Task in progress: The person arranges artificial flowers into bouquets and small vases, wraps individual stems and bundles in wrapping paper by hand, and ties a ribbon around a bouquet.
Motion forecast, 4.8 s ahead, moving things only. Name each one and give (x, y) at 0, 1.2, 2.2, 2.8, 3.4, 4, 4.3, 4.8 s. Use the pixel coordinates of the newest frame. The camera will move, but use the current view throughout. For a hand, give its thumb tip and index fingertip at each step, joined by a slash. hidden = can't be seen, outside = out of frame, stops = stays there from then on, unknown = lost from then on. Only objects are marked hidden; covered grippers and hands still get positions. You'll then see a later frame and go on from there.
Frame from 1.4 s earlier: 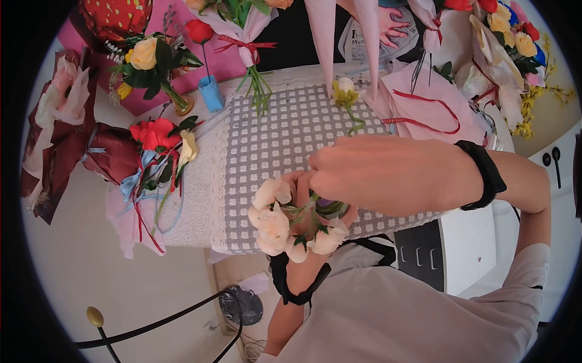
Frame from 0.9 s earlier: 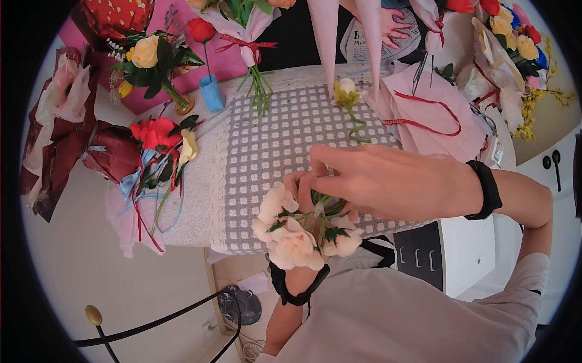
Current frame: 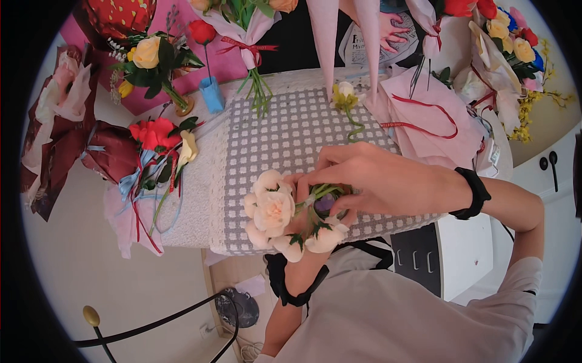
peach artificial flower bunch: (287, 214) (279, 211) (307, 219) (337, 173) (330, 192) (326, 198) (319, 207) (314, 205)
small round glass vase: (328, 201) (330, 205) (332, 214) (314, 218) (310, 222) (303, 227) (302, 216) (302, 198)
left hand: (357, 215)/(328, 182) (347, 201)/(329, 181) (353, 224)/(345, 187) (339, 219)/(328, 185) (339, 226)/(316, 187) (342, 227)/(293, 175) (343, 231)/(291, 178) (335, 228)/(277, 180)
right hand: (340, 209)/(309, 192) (336, 198)/(328, 188) (351, 218)/(323, 191) (336, 195)/(324, 164) (331, 208)/(313, 178) (324, 214)/(315, 183) (321, 223)/(312, 186) (354, 227)/(345, 181)

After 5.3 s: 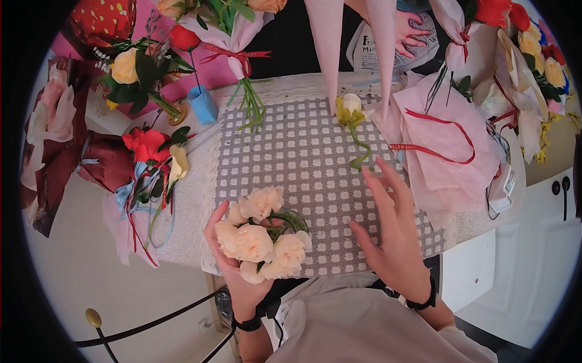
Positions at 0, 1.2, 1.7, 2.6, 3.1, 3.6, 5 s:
peach artificial flower bunch: (262, 236) (274, 251) (262, 255) (255, 247) (262, 222) (269, 211) (290, 231)
cream rose with coiled green stem: (352, 123) (349, 222) (417, 233) (411, 246) (425, 245) (418, 189) (371, 147)
small round glass vase: (286, 227) (286, 227) (286, 227) (286, 227) (281, 236) (275, 228) (276, 257)
left hand: (292, 253)/(225, 205) (293, 264)/(237, 210) (273, 252)/(232, 211) (280, 275)/(255, 255) (301, 255)/(278, 233) (301, 242)/(283, 219) (306, 265)/(288, 245)
right hand: (358, 225)/(363, 177) (361, 211)/(359, 195) (372, 201)/(376, 198) (367, 206)/(362, 201) (366, 207)/(365, 194) (372, 202)/(384, 180) (288, 255)/(300, 231)

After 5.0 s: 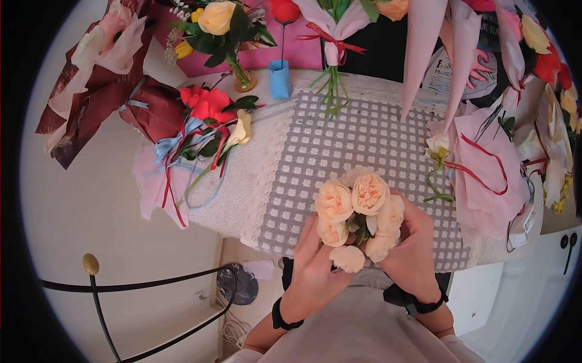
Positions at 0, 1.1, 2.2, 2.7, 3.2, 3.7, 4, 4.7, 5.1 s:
peach artificial flower bunch: (358, 216) (382, 204) (379, 238) (380, 226) (372, 247) (366, 240) (364, 242) (328, 253) (328, 249)
cream rose with coiled green stem: (438, 162) (438, 162) (438, 162) (438, 162) (438, 162) (438, 162) (438, 162) (438, 162) (448, 198)
small round glass vase: (356, 234) (369, 240) (373, 215) (374, 213) (376, 211) (373, 215) (372, 218) (367, 224) (367, 224)
left hand: (359, 252)/(354, 228) (386, 240)/(363, 208) (383, 240)/(368, 197) (384, 241)/(368, 194) (385, 243)/(371, 192) (384, 245)/(372, 196) (379, 247)/(369, 194) (361, 243)/(355, 220) (345, 232)/(336, 208)
right hand: (354, 237)/(370, 216) (382, 228)/(387, 201) (387, 251)/(380, 222) (392, 236)/(397, 213) (388, 247)/(378, 226) (389, 248)/(368, 210) (372, 257)/(368, 216) (453, 213)/(453, 195) (419, 233)/(425, 225)

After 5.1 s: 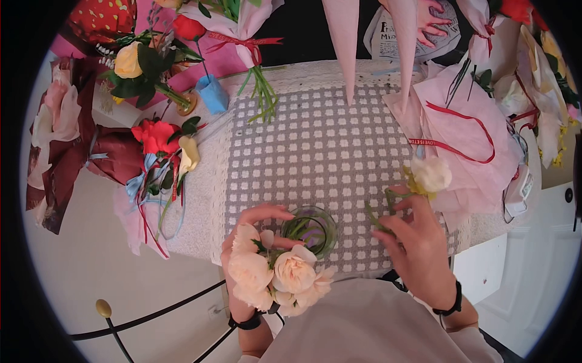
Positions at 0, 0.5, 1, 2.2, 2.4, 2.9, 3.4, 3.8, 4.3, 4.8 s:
peach artificial flower bunch: (277, 268) (291, 270) (271, 261) (265, 245) (269, 242) (259, 250) stops
cream rose with coiled green stem: (416, 185) (356, 248) (434, 224) (425, 230) (428, 230) (405, 270) (421, 245) (434, 242) (432, 245) (420, 264)
left hand: (291, 249)/(281, 223) (296, 244)/(289, 240) (266, 245)/(277, 240) (260, 225)/(243, 213) (262, 223)/(243, 211) (265, 222)/(244, 208) (267, 224)/(245, 208) (273, 227)/(249, 209) (276, 232)/(251, 211) (276, 239)/(252, 216)
right hand: (386, 231)/(390, 222) (370, 234)/(379, 225) (380, 220)/(377, 212) (380, 224)/(372, 211) (374, 238)/(372, 216) (373, 245)/(372, 224) (396, 208)/(379, 216) (394, 209)/(385, 201) (381, 224)/(370, 216) (374, 229)/(376, 216)

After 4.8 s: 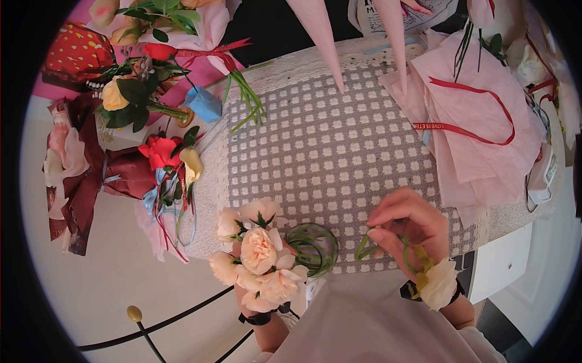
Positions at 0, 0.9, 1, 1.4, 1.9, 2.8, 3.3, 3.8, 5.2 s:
peach artificial flower bunch: (258, 256) (270, 260) (271, 261) (272, 263) (272, 262) (272, 261) (273, 259) (271, 255) (284, 252)
cream rose with coiled green stem: (422, 272) (367, 307) (359, 304) (328, 323) (282, 318) (260, 308) (261, 307) (256, 297) (328, 236)
left hand: (269, 247)/(249, 223) (258, 253)/(241, 231) (258, 253)/(242, 230) (262, 254)/(245, 230) (263, 253)/(247, 229) (278, 255)/(262, 228) (285, 257)/(271, 230) (292, 260)/(280, 232) (304, 271)/(289, 244)
right hand: (371, 233)/(371, 220) (341, 240)/(333, 227) (341, 241)/(333, 228) (321, 261)/(308, 248) (318, 276)/(310, 269) (326, 284)/(325, 279) (318, 279)/(315, 276) (319, 274)/(312, 263) (318, 258)/(315, 228)

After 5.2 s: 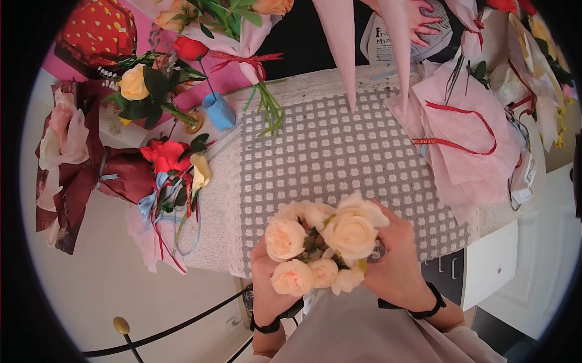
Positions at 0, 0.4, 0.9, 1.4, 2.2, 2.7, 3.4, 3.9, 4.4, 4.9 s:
peach artificial flower bunch: (307, 250) (314, 253) (320, 250) (318, 252) (313, 259) (297, 199) (306, 197) (304, 220) (303, 239) (304, 242)
cream rose with coiled green stem: (353, 231) (365, 248) (369, 233) (365, 229) (373, 257) (329, 154) (328, 151) (326, 169) (358, 200) (363, 242)
left hand: (323, 271)/(309, 245) (331, 267)/(321, 238) (333, 270)/(322, 239) (310, 259)/(313, 239) (329, 275)/(311, 221) (344, 277)/(323, 226) (345, 266)/(315, 212) (337, 265)/(317, 217) (323, 259)/(311, 226) (315, 257)/(308, 233)
right hand: (342, 253)/(343, 223) (357, 274)/(351, 212) (372, 245)/(368, 227) (365, 247)/(365, 214) (364, 292)/(374, 238) (365, 267)/(406, 176) (358, 268)/(382, 178) (344, 251)/(342, 208) (344, 243)/(345, 195) (343, 257)/(338, 238)

